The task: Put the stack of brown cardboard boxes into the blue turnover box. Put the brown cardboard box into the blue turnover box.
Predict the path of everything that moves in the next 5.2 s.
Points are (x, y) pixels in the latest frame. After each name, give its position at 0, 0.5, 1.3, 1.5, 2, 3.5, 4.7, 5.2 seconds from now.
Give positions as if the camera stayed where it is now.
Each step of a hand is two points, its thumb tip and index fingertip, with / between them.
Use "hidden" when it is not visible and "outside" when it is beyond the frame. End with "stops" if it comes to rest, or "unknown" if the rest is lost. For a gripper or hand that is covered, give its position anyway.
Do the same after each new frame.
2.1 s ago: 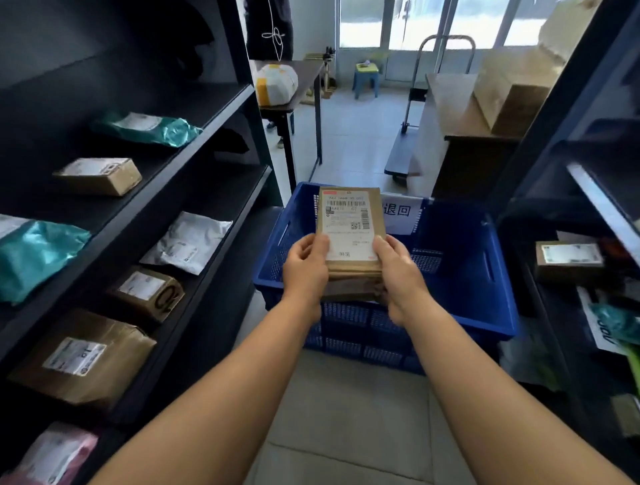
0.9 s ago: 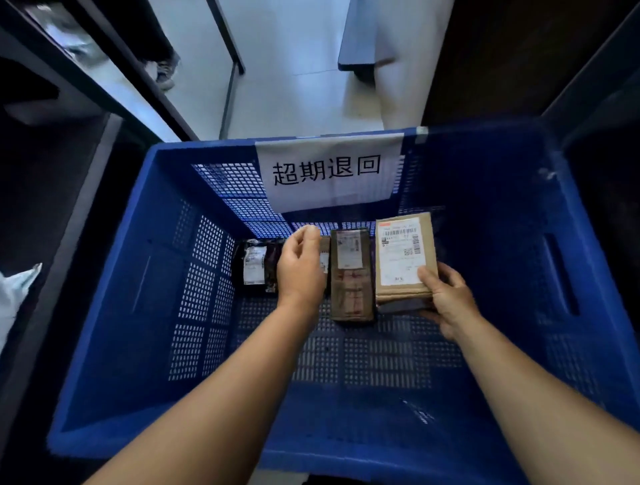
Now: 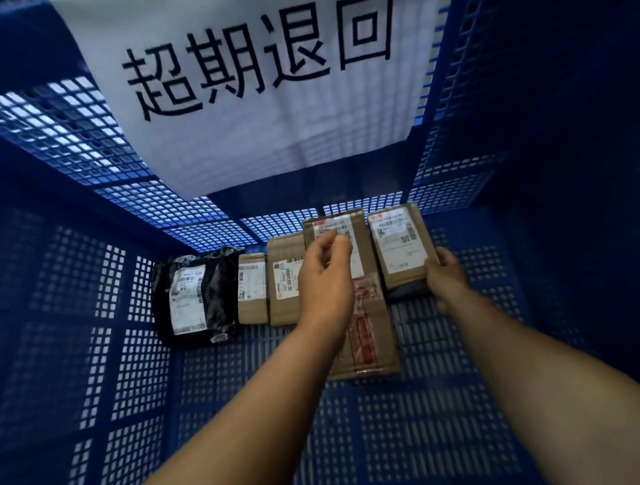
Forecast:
flat brown cardboard box stack with white label: (402, 249) (403, 235) (403, 235) (403, 235) hidden hidden hidden hidden
left hand: (343, 234)/(343, 232) (339, 183)/(337, 183) unknown
right hand: (427, 260)/(428, 251) (462, 198)/(482, 208) unknown

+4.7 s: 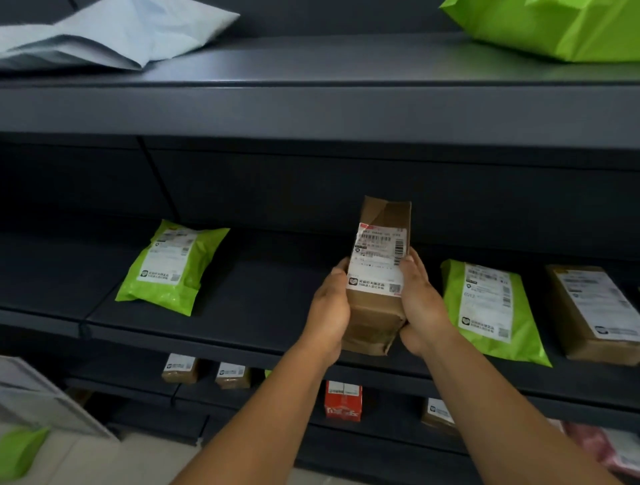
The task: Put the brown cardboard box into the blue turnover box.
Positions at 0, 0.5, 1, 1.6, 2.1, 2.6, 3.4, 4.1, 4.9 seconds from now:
long brown cardboard box: (378, 275) (386, 259) (391, 259) (434, 282) outside hidden hidden hidden hidden
left hand: (342, 268)/(360, 258) (349, 279)/(358, 256) (354, 282)/(362, 258) (397, 269)/(413, 255) outside unknown
right hand: (402, 257)/(398, 243) (405, 259)/(402, 238) (410, 261)/(410, 239) (477, 276)/(455, 263) outside unknown

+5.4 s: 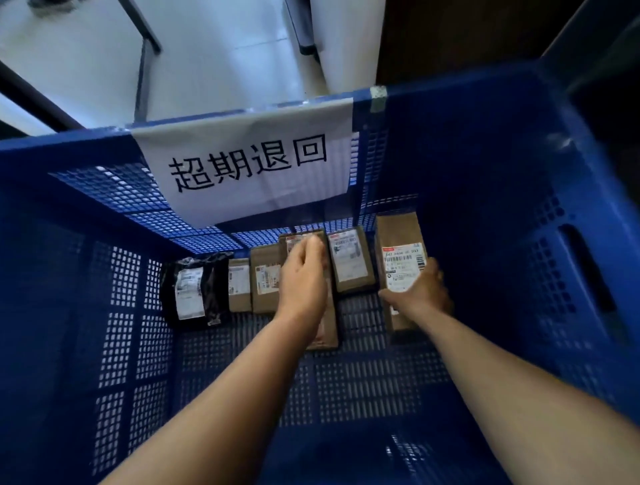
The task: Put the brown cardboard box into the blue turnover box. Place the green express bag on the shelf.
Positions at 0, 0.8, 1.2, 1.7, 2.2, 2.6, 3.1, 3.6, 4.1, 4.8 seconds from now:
long brown cardboard box: (402, 268) (398, 254) (399, 247) (387, 235) (387, 235) hidden hidden hidden hidden hidden
left hand: (317, 235)/(337, 244) (324, 245)/(333, 245) (314, 206)/(334, 207) unknown
right hand: (377, 294)/(424, 263) (375, 274)/(423, 246) (366, 244)/(420, 215) outside/(252, 58) unknown

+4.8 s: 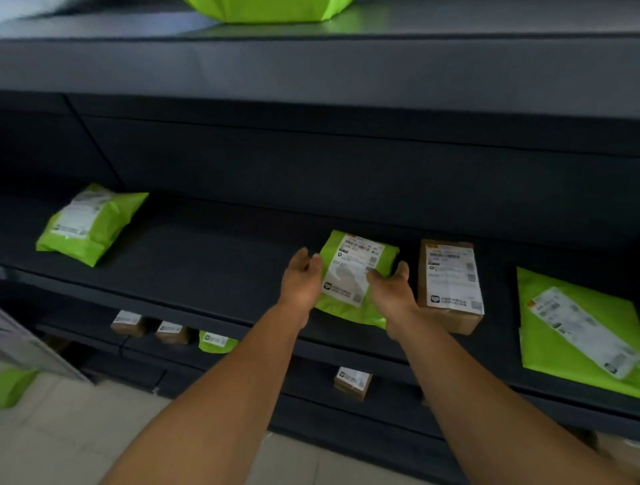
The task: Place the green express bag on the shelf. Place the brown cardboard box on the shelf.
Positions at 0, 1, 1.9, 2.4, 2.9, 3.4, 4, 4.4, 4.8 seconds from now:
green express bag with straight label: (355, 277) (350, 253) (343, 271) stops
small brown cardboard box with yellow-marked label: (450, 284) (450, 284) (450, 284) (453, 285) (461, 279) (475, 266) (463, 286) stops
left hand: (318, 255)/(304, 247) (315, 245)/(318, 231) (373, 237)/(361, 220) (422, 266)/(410, 254) (429, 283)/(427, 265) (441, 275)/(437, 250) (431, 277)/(428, 267) (457, 251)/(438, 235) (548, 288)/(526, 263)
right hand: (373, 271)/(406, 261) (384, 252)/(398, 227) (413, 233)/(440, 212) (479, 268)/(494, 265) (486, 273)/(474, 260) (499, 268)/(493, 250) (484, 277)/(464, 273) (531, 263)/(524, 253) (606, 296)/(595, 282)

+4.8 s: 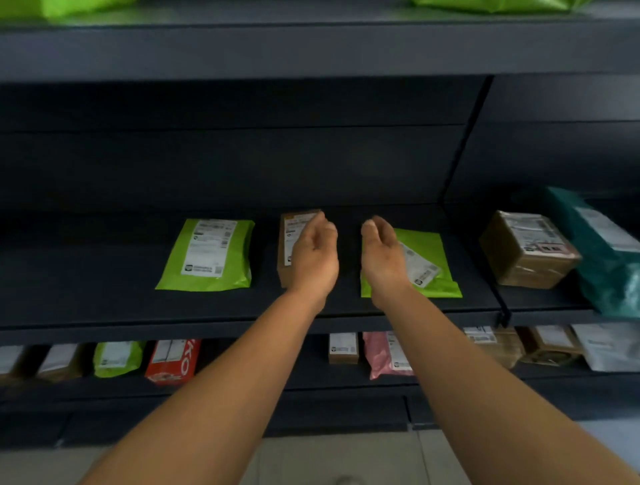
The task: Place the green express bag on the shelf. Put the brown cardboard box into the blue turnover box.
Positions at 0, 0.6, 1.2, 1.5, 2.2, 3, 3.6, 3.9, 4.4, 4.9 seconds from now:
flat green express bag with diagonal label: (418, 264) (418, 264) (393, 260) (401, 242) (408, 227) (398, 252) stops
taped brown cardboard box with red-bordered sticker: (529, 249) (529, 249) (529, 249) (529, 249) (529, 249) (529, 249) (529, 249) (529, 249) (502, 246) (508, 222)
left hand: (329, 222)/(322, 209) (380, 238)/(367, 228) (370, 259)/(353, 243) (369, 253)/(373, 232) (370, 233)/(374, 212) (396, 224)/(372, 209) (484, 214)/(461, 203) (499, 210)/(473, 205) (496, 225)/(501, 235) (505, 219)/(496, 211)
right hand: (370, 221)/(374, 215) (421, 237)/(432, 228) (418, 259)/(426, 243) (423, 257)/(422, 250) (427, 243)/(428, 244) (437, 228)/(450, 215) (560, 189)/(567, 179) (579, 208)/(583, 197) (549, 230)/(522, 237) (564, 212)/(540, 202)

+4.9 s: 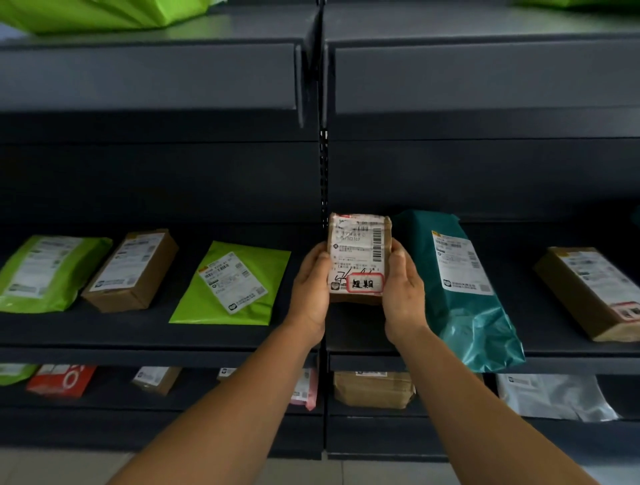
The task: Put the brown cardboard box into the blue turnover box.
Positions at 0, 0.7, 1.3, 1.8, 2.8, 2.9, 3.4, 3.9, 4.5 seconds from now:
taped brown cardboard box with red-bordered sticker: (358, 257) (397, 281) outside outside outside outside outside outside outside
left hand: (332, 255)/(337, 245) (369, 260)/(370, 250) (612, 453)/(600, 416) outside outside outside outside outside outside
right hand: (397, 251)/(381, 237) (444, 268)/(419, 265) outside unknown

